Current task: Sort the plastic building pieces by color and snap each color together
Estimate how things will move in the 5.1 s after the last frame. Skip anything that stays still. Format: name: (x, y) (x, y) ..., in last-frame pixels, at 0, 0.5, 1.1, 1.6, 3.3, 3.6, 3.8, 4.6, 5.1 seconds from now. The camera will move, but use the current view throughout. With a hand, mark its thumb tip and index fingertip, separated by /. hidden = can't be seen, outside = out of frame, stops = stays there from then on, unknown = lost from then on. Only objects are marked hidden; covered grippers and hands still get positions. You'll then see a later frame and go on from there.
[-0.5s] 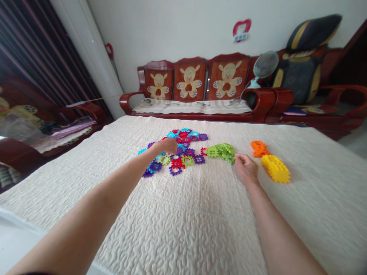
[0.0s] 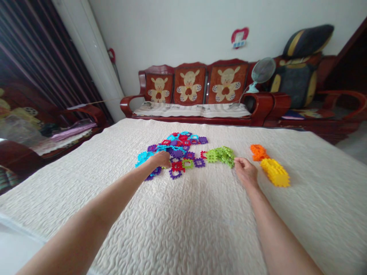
green square frame piece: (165, 165) (206, 155) hidden hidden hidden hidden hidden hidden hidden
green square frame piece: (188, 164) (188, 164) (190, 163) (199, 155) hidden hidden hidden hidden hidden
green square frame piece: hidden hidden hidden hidden (197, 162) (197, 162) (197, 162) (206, 153) hidden
left hand: (167, 165)/(167, 164) (205, 153)/(202, 155) (189, 166)/(188, 164) (193, 150)/(194, 153) (208, 150)/(206, 147) (203, 160)/(204, 154) (192, 165)/(195, 162) (198, 154)/(202, 152) (204, 159)/(209, 152)

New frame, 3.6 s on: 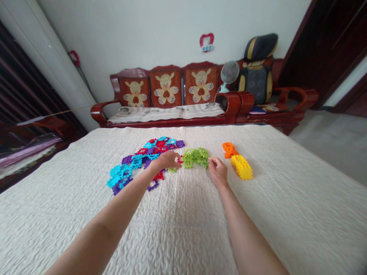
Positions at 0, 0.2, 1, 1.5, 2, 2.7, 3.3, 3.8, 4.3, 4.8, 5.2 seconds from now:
green square frame piece: (173, 169) (174, 168) (182, 157) hidden hidden hidden hidden hidden hidden hidden hidden
left hand: (180, 165)/(180, 158) (170, 171)/(172, 167) (175, 159)/(179, 157) (181, 163)/(185, 155) (175, 157)/(184, 146) (160, 157)/(162, 151) (164, 162)/(165, 159) (184, 145)/(185, 144) (165, 150)/(167, 146) (162, 170)/(166, 166) (159, 174)/(164, 170)

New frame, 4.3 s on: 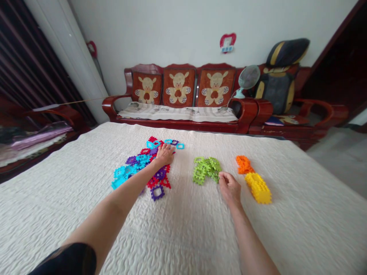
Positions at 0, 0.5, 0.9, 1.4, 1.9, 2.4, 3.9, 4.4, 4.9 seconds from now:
light green building piece: hidden hidden hidden hidden hidden hidden (209, 166) (212, 158) (219, 161)
left hand: (174, 156)/(176, 152) (169, 178)/(174, 174) (166, 183)/(171, 178) (182, 169)/(185, 165) (188, 166)/(194, 163) (188, 164)/(194, 162) (194, 162)/(197, 161) stops
right hand: (221, 176)/(219, 174) (221, 176)/(219, 174) (222, 176)/(219, 174) (225, 176)/(221, 173) (225, 179)/(222, 176) (223, 179)/(220, 177) (206, 166)/(205, 164) (217, 159)/(216, 157) (216, 161)/(223, 157)

